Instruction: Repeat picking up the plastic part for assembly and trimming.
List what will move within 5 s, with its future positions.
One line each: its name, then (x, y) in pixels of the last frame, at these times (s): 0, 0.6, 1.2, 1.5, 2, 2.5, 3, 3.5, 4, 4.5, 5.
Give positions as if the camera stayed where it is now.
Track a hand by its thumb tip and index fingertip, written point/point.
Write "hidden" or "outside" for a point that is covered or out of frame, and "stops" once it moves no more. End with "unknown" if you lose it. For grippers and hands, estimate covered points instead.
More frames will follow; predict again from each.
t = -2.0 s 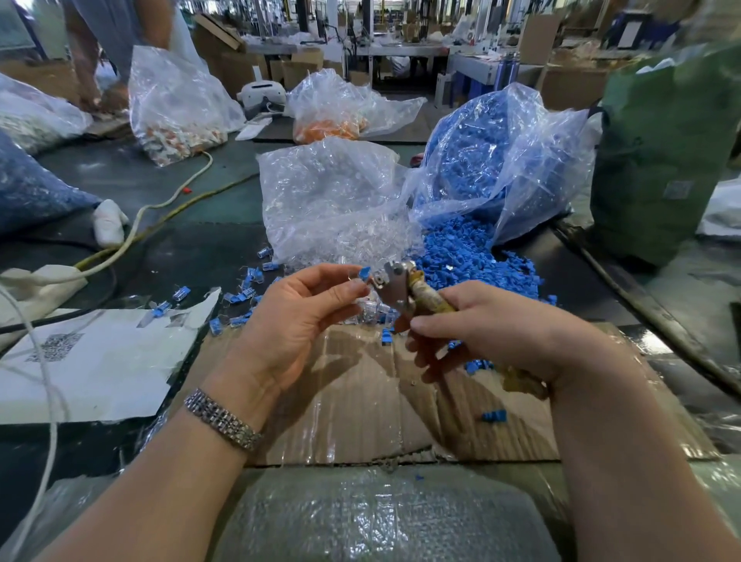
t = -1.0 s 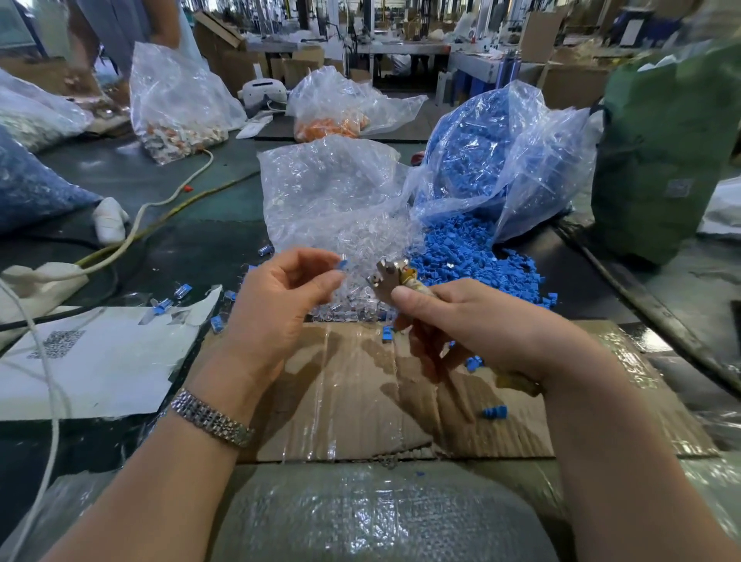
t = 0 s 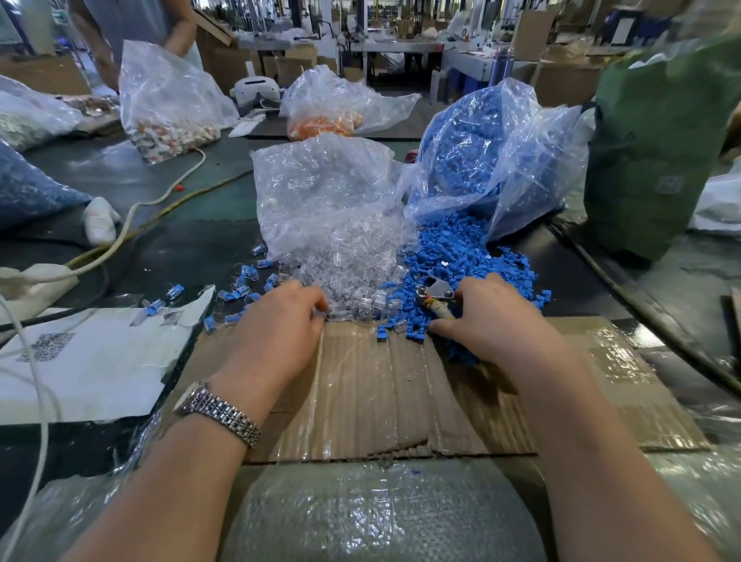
metal cutting pliers with taped handle: (442, 308) (460, 334) (488, 373) (488, 373) (461, 334) (443, 307) (415, 300) (406, 301) (431, 285) (448, 307) (443, 306)
small clear plastic housing: hidden hidden (365, 286) (366, 290) (370, 299) (355, 282) (345, 268) (357, 277) hidden hidden hidden
small blue plastic insert: hidden hidden (376, 282) (374, 292) (376, 299) (365, 279) (354, 264) (363, 273) hidden hidden hidden
left hand: (322, 307)/(326, 304) (314, 294)/(317, 296) (357, 293)/(365, 282) (361, 302)/(368, 287) (367, 313)/(372, 296) (353, 296)/(358, 281) (347, 280)/(352, 259) (356, 286)/(361, 266) (310, 286)/(318, 277) (353, 311)/(354, 304) (322, 303)/(318, 309)
right hand: (423, 322)/(460, 307) (409, 321)/(411, 320) (386, 282)/(384, 279) (385, 293)/(381, 292) (381, 299)/(377, 294) (437, 321)/(468, 327) (389, 319)/(389, 339) (371, 304)/(388, 349) (404, 291)/(438, 328) (434, 320)/(468, 309) (423, 312)/(461, 295)

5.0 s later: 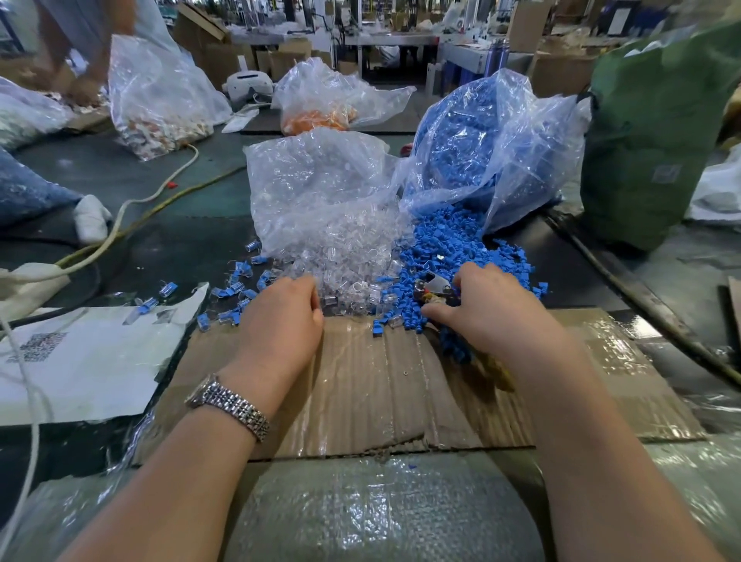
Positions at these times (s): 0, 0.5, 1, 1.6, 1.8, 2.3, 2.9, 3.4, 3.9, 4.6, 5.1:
metal cutting pliers with taped handle: (439, 300) hidden hidden hidden hidden hidden hidden (441, 300) (404, 295) (409, 280) (445, 299)
small clear plastic housing: hidden hidden hidden (355, 316) (358, 321) (359, 300) (359, 287) (346, 276) (342, 264) (318, 260) hidden
small blue plastic insert: hidden hidden (401, 335) (376, 314) (363, 312) (367, 297) (369, 290) (357, 274) (349, 259) (321, 257) hidden
left hand: (316, 299)/(312, 305) (328, 300)/(330, 300) (336, 304)/(343, 297) (346, 313)/(352, 312) (350, 316)/(356, 312) (362, 321)/(370, 292) (359, 306)/(370, 289) (348, 291)/(355, 276) (341, 275)/(347, 258) (323, 273)/(323, 254) (342, 304)/(357, 289)
right hand: (419, 306)/(457, 289) (414, 319)/(409, 315) (410, 326)/(399, 321) (385, 315)/(375, 312) (373, 310)/(357, 305) (375, 297)/(367, 296) (374, 292)/(371, 282) (436, 315)/(464, 321) (385, 323)/(380, 337) (381, 288)/(398, 323) (438, 312)/(463, 297)

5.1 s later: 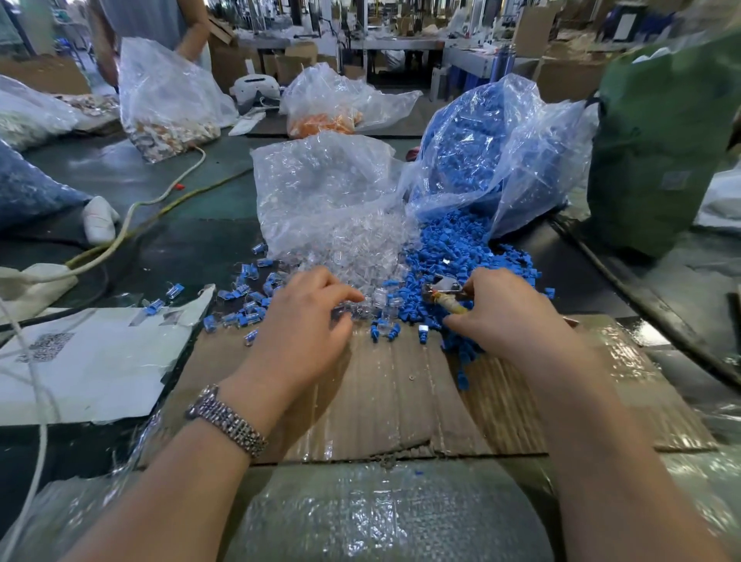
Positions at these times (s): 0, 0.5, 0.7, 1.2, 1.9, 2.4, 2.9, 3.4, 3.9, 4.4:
metal cutting pliers with taped handle: (452, 304) (444, 300) (455, 316) (484, 360) (462, 328) (448, 307) (423, 295) (408, 300) (405, 290) (454, 297)
small clear plastic housing: hidden hidden hidden (369, 301) (368, 293) (363, 288) (349, 269) (358, 273) (344, 266) hidden
small blue plastic insert: hidden hidden hidden (393, 294) (376, 295) (373, 286) (356, 265) (362, 268) (349, 262) hidden
left hand: (348, 308)/(363, 292) (367, 326)/(366, 323) (361, 320)/(362, 314) (363, 315)/(374, 294) (368, 306)/(379, 287) (360, 298)/(372, 280) (349, 281)/(358, 261) (357, 280)/(363, 260) (347, 275)/(351, 256) (363, 316)/(385, 303)
right hand: (445, 317)/(470, 302) (422, 310)/(448, 289) (413, 323)/(421, 321) (401, 291)/(399, 290) (379, 297)/(375, 290) (435, 323)/(476, 324) (401, 322)/(411, 340) (380, 314)/(391, 346) (383, 290)/(398, 336) (438, 310)/(477, 310)

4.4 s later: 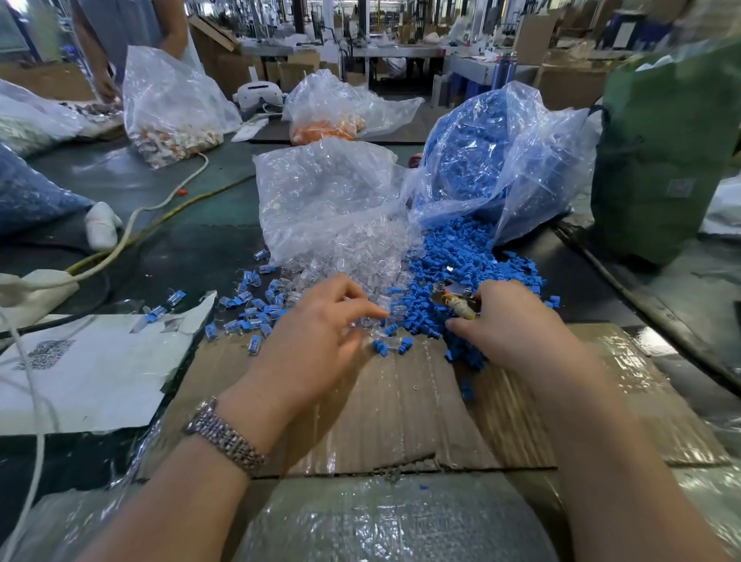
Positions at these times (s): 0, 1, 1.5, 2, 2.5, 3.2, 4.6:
metal cutting pliers with taped handle: (460, 306) hidden hidden hidden (455, 318) (420, 312) (465, 301)
small clear plastic housing: hidden (372, 321) (370, 312) (370, 305) (366, 299) (357, 282) hidden
small blue plastic insert: hidden hidden (380, 309) (379, 309) (377, 298) (363, 278) (288, 298)
left hand: (366, 325)/(390, 312) (365, 304)/(357, 312) (368, 296)/(374, 313) (373, 327)/(384, 310) (367, 313)/(376, 298) (358, 290)/(363, 272) (288, 303)/(308, 298)
right hand: (442, 318)/(483, 319) (400, 332)/(398, 329) (385, 306)/(381, 303) (383, 311)/(381, 309) (443, 336)/(478, 331) (393, 331)/(405, 354) (445, 311)/(484, 316)

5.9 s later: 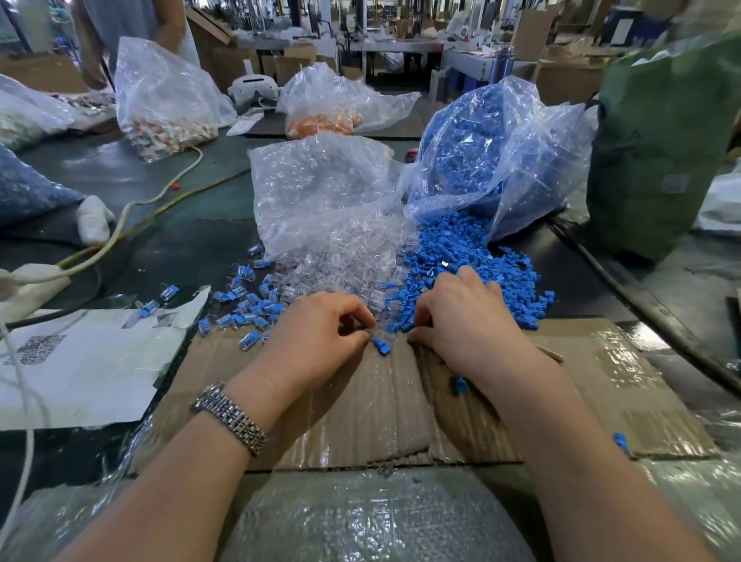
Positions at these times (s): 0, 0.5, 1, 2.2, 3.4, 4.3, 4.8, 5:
metal cutting pliers with taped handle: (549, 353) (549, 353) (549, 353) (460, 287) (411, 300) (447, 307) (553, 347) (553, 347)
small clear plastic housing: (370, 330) (374, 308) (369, 288) (348, 276) (348, 276) hidden hidden hidden
small blue plastic insert: hidden (391, 287) (378, 284) (357, 272) (353, 271) hidden hidden hidden
small clear plastic housing: hidden hidden hidden hidden hidden (386, 338) (362, 315) (360, 296)
small blue plastic insert: hidden hidden hidden hidden hidden hidden (375, 350) (390, 299)
left hand: (371, 332)/(377, 323) (373, 321)/(371, 308) (375, 313)/(375, 281) (348, 288)/(353, 271) (350, 284)/(349, 269) (396, 342)/(388, 337) (362, 318)/(357, 305) (361, 316)/(361, 297)
right hand: (403, 325)/(416, 320) (401, 290)/(400, 287) (390, 283)/(388, 278) (452, 300)/(479, 321) (388, 300)/(405, 342) (428, 316)/(467, 292) (372, 346)/(378, 339) (391, 301)/(397, 300)

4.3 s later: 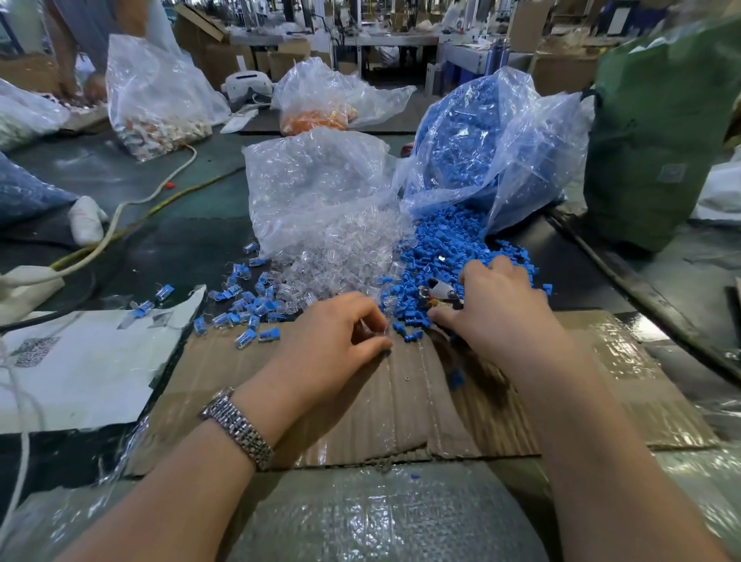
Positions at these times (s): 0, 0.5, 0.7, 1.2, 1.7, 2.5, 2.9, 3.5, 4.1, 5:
metal cutting pliers with taped handle: (443, 301) (550, 340) (550, 340) (550, 340) (550, 340) (446, 309) (434, 287) (404, 298) (461, 271) hidden
small clear plastic housing: (383, 334) (358, 312) (355, 292) (365, 296) (367, 298) (349, 279) (345, 269) (355, 275) hidden hidden
small blue plastic insert: hidden (372, 347) (386, 295) (372, 294) (374, 295) (358, 276) (353, 265) (360, 271) (279, 300) hidden
small clear plastic housing: hidden hidden hidden hidden hidden (382, 323) (382, 323) (382, 323) (382, 323) (372, 307)
left hand: (393, 338)/(385, 333) (358, 314)/(353, 301) (356, 313)/(357, 293) (363, 315)/(370, 294) (366, 312)/(373, 294) (349, 292)/(350, 277) (344, 285)/(345, 264) (356, 282)/(357, 267) (284, 303)/(294, 297) (367, 315)/(366, 307)
right hand: (426, 311)/(464, 286) (369, 342)/(375, 335) (387, 297)/(393, 295) (385, 292)/(374, 289) (379, 296)/(377, 290) (445, 323)/(477, 328) (412, 311)/(417, 336) (369, 300)/(391, 351) (441, 285)/(470, 302) (413, 332)/(418, 326)

